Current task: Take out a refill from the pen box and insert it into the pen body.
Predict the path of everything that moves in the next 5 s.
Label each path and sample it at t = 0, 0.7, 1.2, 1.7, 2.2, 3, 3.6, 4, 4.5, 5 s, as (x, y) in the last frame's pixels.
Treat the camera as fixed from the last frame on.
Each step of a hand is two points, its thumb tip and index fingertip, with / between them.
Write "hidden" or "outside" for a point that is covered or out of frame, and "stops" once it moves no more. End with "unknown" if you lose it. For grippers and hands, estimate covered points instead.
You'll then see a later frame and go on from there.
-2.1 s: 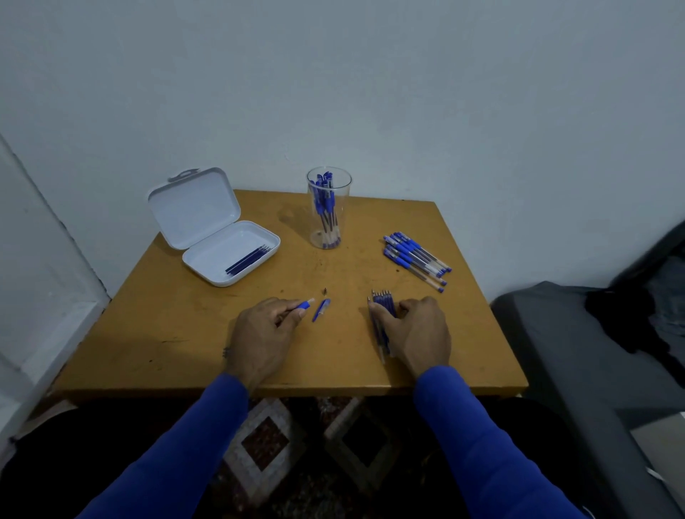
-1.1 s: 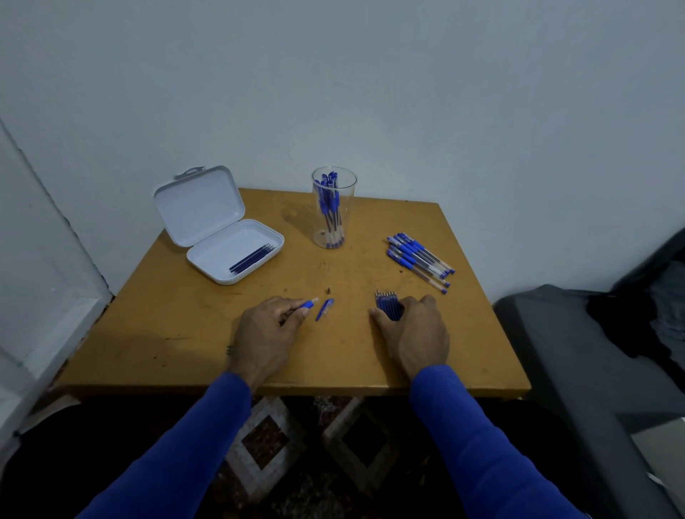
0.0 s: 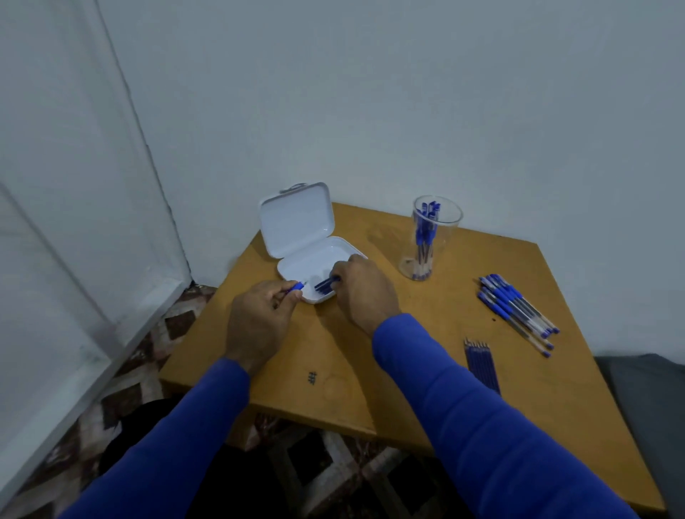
clear pen with blue grip: (290, 290) (270, 293) (284, 292) (347, 324) (387, 343) stops
blue ink refill: hidden hidden (319, 273) (388, 305) (450, 317) (451, 323) (410, 342) (389, 348) stops
left hand: (296, 291)/(292, 282) (275, 290)/(274, 282) (290, 293)/(288, 283) (356, 322)/(357, 311) (395, 342)/(393, 330) stops
right hand: (343, 279)/(335, 275) (324, 279)/(316, 273) (331, 271)/(319, 262) (381, 314)/(379, 313) (442, 319)/(431, 324) (442, 323)/(434, 325) (423, 331)/(416, 340) (424, 340)/(427, 330) (420, 323)/(422, 319) (427, 324)/(421, 320)

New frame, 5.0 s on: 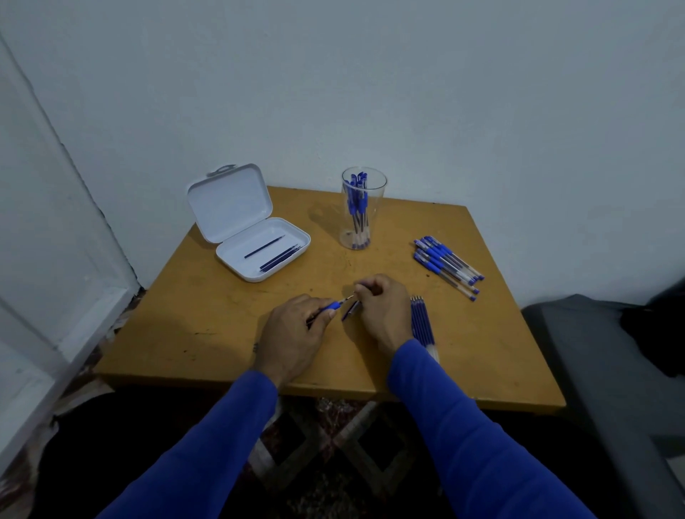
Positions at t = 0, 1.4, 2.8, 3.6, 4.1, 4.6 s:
blue pen cap: (350, 309) hidden hidden hidden (359, 302) (360, 299)
small metal pen tip: (358, 290) (352, 309) (350, 312) (349, 311) (347, 303) (349, 308)
right hand: (362, 284)/(356, 282) (357, 297)/(354, 303) (357, 307)/(351, 307) (356, 302)/(352, 302) (345, 304)/(357, 297) (374, 298)/(367, 295)

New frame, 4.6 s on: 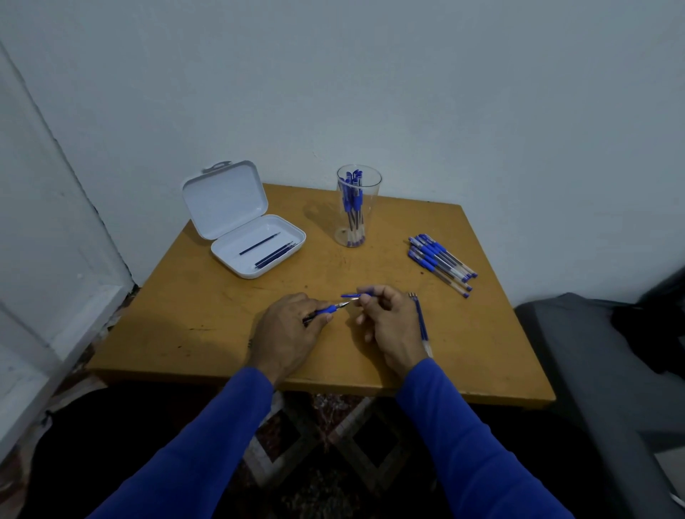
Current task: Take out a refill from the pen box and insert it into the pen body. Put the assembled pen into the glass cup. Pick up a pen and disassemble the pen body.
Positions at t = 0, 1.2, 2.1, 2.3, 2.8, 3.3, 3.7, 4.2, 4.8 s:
clear pen with blue grip: (321, 311) (327, 312) (380, 170) (386, 135) (363, 196) hidden hidden hidden hidden
blue pen cap: (354, 295) (352, 303) (394, 146) (400, 112) (365, 172) hidden hidden hidden hidden
left hand: (328, 311)/(328, 298) (328, 315)/(324, 304) (359, 262)/(349, 252) (358, 262)/(349, 253) (357, 264)/(350, 250) (356, 266)/(350, 258) (384, 273)/(380, 263) stops
right hand: (369, 295)/(361, 291) (350, 300)/(354, 303) (396, 149)/(398, 135) (402, 120)/(402, 103) (371, 168)/(366, 169) (392, 172)/(384, 171) (431, 252)/(431, 255) (426, 266)/(429, 265) (421, 261)/(420, 258)

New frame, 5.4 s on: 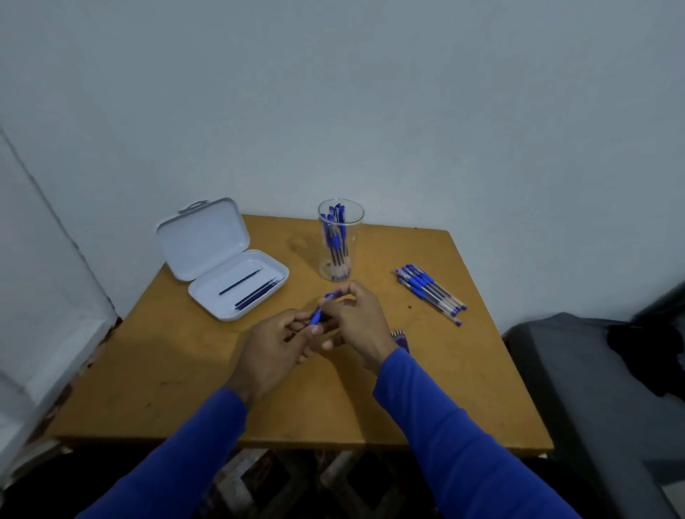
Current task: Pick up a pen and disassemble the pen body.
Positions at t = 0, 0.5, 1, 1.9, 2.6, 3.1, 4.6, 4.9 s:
clear pen with blue grip: (316, 318) (302, 349) (302, 354) (300, 358) stops
blue pen cap: (332, 295) (322, 334) (325, 341) (330, 342) (329, 336) stops
left hand: (316, 327)/(317, 315) (305, 354)/(307, 350) (305, 356)/(308, 352) (306, 357)/(310, 353) (307, 359)/(309, 354) stops
right hand: (321, 301)/(330, 299) (314, 338)/(314, 342) (322, 344)/(314, 344) (330, 336)/(324, 341) (333, 327)/(336, 327) (340, 330)/(332, 347) (324, 344)/(324, 347) (337, 343)/(330, 343)

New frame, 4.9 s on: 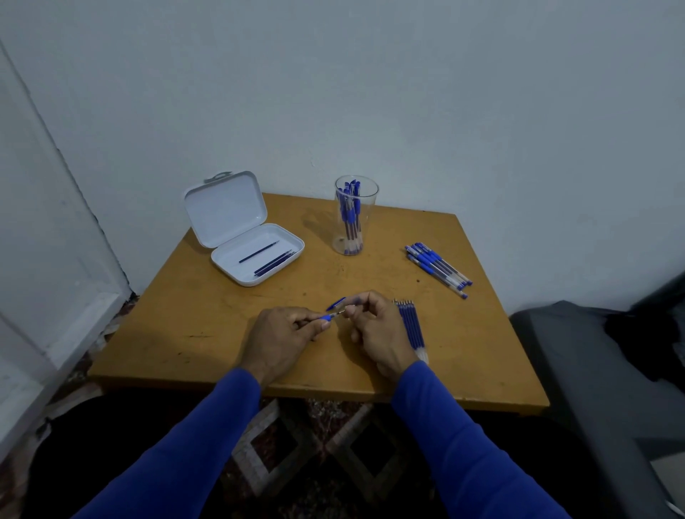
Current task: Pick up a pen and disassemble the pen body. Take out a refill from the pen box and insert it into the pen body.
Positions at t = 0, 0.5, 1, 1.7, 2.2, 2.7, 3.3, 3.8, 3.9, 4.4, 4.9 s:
clear pen with blue grip: (316, 321) (316, 320) (315, 317) (314, 317) (313, 318) (315, 317) (314, 317) (315, 317) (315, 317) (257, 283) (199, 280)
blue ink refill: hidden hidden hidden (338, 305) (404, 294) (430, 326) (423, 328) (420, 331) (420, 330) hidden hidden
left hand: (326, 322)/(326, 315) (326, 321)/(326, 315) (324, 319)/(324, 314) (323, 316)/(324, 314) (324, 316)/(325, 314) (325, 317)/(325, 313) (324, 318)/(324, 312) (324, 317)/(325, 313) (324, 317)/(325, 312) (269, 283)/(268, 281) (206, 277)/(202, 274)
right hand: (352, 306)/(345, 305) (348, 308)/(346, 304) (345, 314)/(338, 314) (346, 302)/(341, 301) (408, 282)/(410, 278) (423, 313)/(423, 317) (425, 313)/(422, 315) (426, 313)/(423, 314) (424, 311)/(421, 317) (308, 268)/(312, 271) (257, 258)/(248, 255)

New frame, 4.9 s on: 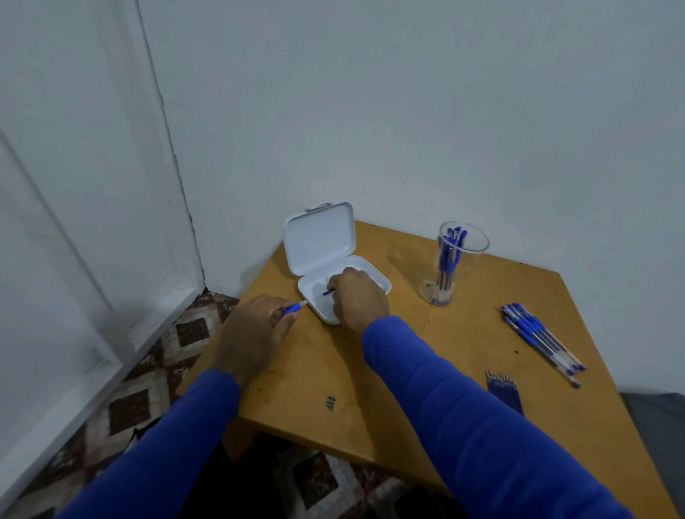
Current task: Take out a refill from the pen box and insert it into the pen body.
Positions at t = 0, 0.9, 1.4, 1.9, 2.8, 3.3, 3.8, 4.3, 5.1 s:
clear pen with blue grip: (287, 311) (285, 314) (360, 341) (415, 373) (411, 376) stops
blue ink refill: (338, 287) (330, 280) (387, 339) (473, 337) (484, 353) (483, 354) (444, 367) (414, 374) (413, 379)
left hand: (295, 312)/(290, 304) (291, 313)/(288, 300) (366, 343)/(365, 328) (424, 376)/(423, 360) (420, 379)/(423, 365) stops
right hand: (343, 294)/(333, 288) (340, 286)/(331, 273) (398, 330)/(387, 325) (468, 350)/(461, 351) (469, 358)/(460, 358) (468, 358)/(459, 360) (446, 364)/(440, 379) (438, 375)/(441, 369) (458, 375)/(451, 369)

